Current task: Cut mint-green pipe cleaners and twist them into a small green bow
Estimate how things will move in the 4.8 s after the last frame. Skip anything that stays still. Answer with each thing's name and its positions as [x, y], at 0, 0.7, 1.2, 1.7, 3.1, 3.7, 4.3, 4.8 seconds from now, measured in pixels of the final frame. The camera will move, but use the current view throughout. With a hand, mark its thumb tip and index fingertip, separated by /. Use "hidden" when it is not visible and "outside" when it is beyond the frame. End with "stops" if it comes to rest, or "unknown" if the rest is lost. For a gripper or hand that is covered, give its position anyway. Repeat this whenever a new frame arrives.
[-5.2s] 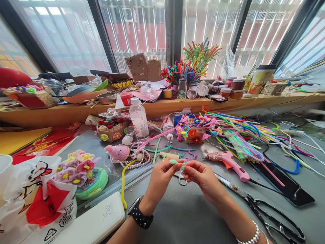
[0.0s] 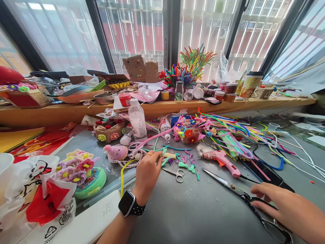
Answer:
large black-handled scissors: [246, 198] [242, 191] stops
short mint-green pipe cleaner piece: hidden [178, 163] [182, 158] [179, 157] [180, 161] [180, 158] [178, 164] [179, 165]
left hand: [161, 157]/[163, 153] [178, 163]/[181, 168] [181, 165]/[183, 163] [175, 160]/[176, 168] [174, 157]/[173, 168] [175, 159]/[175, 154] [180, 165]/[181, 176] [181, 168]/[180, 178]
right hand: [252, 202]/[252, 197] [180, 158]/[180, 159] [186, 152]/[187, 152] [186, 156]/[185, 156] [190, 161]/[195, 171] [186, 156]/[193, 165] [180, 161]/[181, 168] [182, 162]/[182, 171]

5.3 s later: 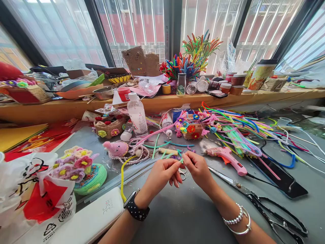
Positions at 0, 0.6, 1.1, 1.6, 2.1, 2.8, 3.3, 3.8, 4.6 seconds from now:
short mint-green pipe cleaner piece: [181, 161] [178, 157] [181, 146] [170, 151] [179, 157] [172, 159] [172, 159] [171, 157] [175, 158]
short mint-green pipe cleaner piece: hidden [169, 164] [173, 163] [173, 147] [175, 161] stops
left hand: [184, 163]/[185, 172] [170, 152]/[172, 155] [166, 166]/[171, 165] [173, 155]/[173, 148] [177, 158]/[175, 155] [177, 158]/[169, 149] [179, 160]/[171, 151] [179, 159]/[170, 150] [178, 159]/[174, 158]
right hand: [183, 156]/[186, 167] [188, 150]/[191, 160] [193, 147]/[192, 153] [182, 157]/[182, 164] [181, 158]/[178, 160] [182, 160]/[175, 156] [182, 161]/[172, 154] [182, 161]/[171, 153] [182, 160]/[177, 150]

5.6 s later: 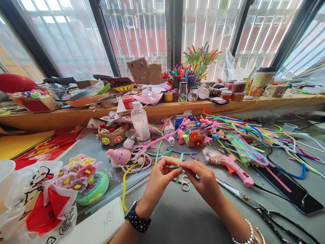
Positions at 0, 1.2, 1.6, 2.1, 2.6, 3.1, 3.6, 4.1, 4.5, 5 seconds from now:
short mint-green pipe cleaner piece: [180, 167] [180, 169] [180, 169] [180, 170] [181, 171] [181, 171] [181, 175] [181, 177] [178, 173] [178, 172]
left hand: [182, 170]/[177, 166] [183, 171]/[178, 166] [183, 171]/[178, 170] [183, 171]/[178, 171] [185, 172]/[180, 171] [181, 171]/[180, 171] [183, 173]/[181, 168] [183, 171]/[185, 171] [179, 166]/[180, 169] [178, 164]/[179, 169]
right hand: [186, 170]/[179, 167] [186, 171]/[178, 162] [187, 170]/[177, 161] [187, 171]/[177, 163] [186, 170]/[180, 165] [184, 171]/[184, 169] [182, 172]/[185, 170] [182, 170]/[185, 167] [183, 172]/[179, 166] [181, 179]/[178, 174]

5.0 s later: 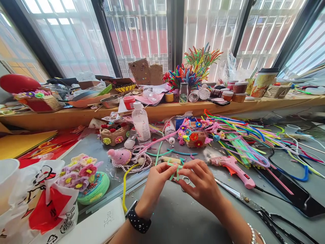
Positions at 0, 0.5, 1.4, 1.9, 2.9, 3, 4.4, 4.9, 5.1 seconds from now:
short mint-green pipe cleaner piece: [178, 167] [178, 168] [177, 166] [177, 168] [178, 169] [177, 169] [178, 173] [183, 172] [183, 177]
short mint-green pipe cleaner piece: [178, 173] [182, 170] [180, 162] [181, 164] [181, 169] [180, 170] [181, 175] [187, 181] [189, 184]
left hand: [178, 165]/[179, 170] [179, 169]/[184, 169] [180, 168]/[180, 172] [180, 171]/[183, 158] [183, 174]/[183, 169] [182, 173]/[182, 170] [186, 180]/[184, 181] [186, 182]/[185, 182] [185, 179]/[184, 180]
right hand: [181, 180]/[178, 175] [188, 169]/[186, 170] [185, 170]/[182, 163] [186, 169]/[185, 165] [184, 169]/[182, 174] [183, 170]/[182, 174] [182, 172]/[186, 183] [187, 169]/[191, 183] [187, 172]/[192, 186]

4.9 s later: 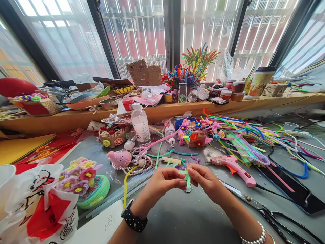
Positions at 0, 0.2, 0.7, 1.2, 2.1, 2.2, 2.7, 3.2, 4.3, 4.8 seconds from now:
short mint-green pipe cleaner piece: [184, 173] [184, 177] [185, 171] [181, 187] [183, 176] [183, 174] [185, 176] [181, 167] [182, 171] [184, 176]
short mint-green pipe cleaner piece: [188, 181] [190, 185] [190, 181] [183, 197] [184, 185] [184, 183] [184, 182] [184, 172] [184, 175] [187, 179]
left hand: [188, 183]/[187, 183] [187, 179]/[185, 181] [180, 169]/[183, 176] [183, 174]/[181, 182] [182, 175]/[182, 171] [181, 174]/[183, 170] [183, 176]/[187, 173] [185, 166]/[187, 179] [188, 180]/[188, 189] [192, 185]/[187, 192]
right hand: [188, 170]/[192, 183] [188, 173]/[193, 187] [190, 170]/[193, 181] [181, 187]/[190, 200] [181, 178]/[185, 187] [182, 175]/[183, 182] [183, 171]/[183, 178] [188, 167]/[185, 170] [186, 167]/[189, 178] [184, 170]/[190, 181]

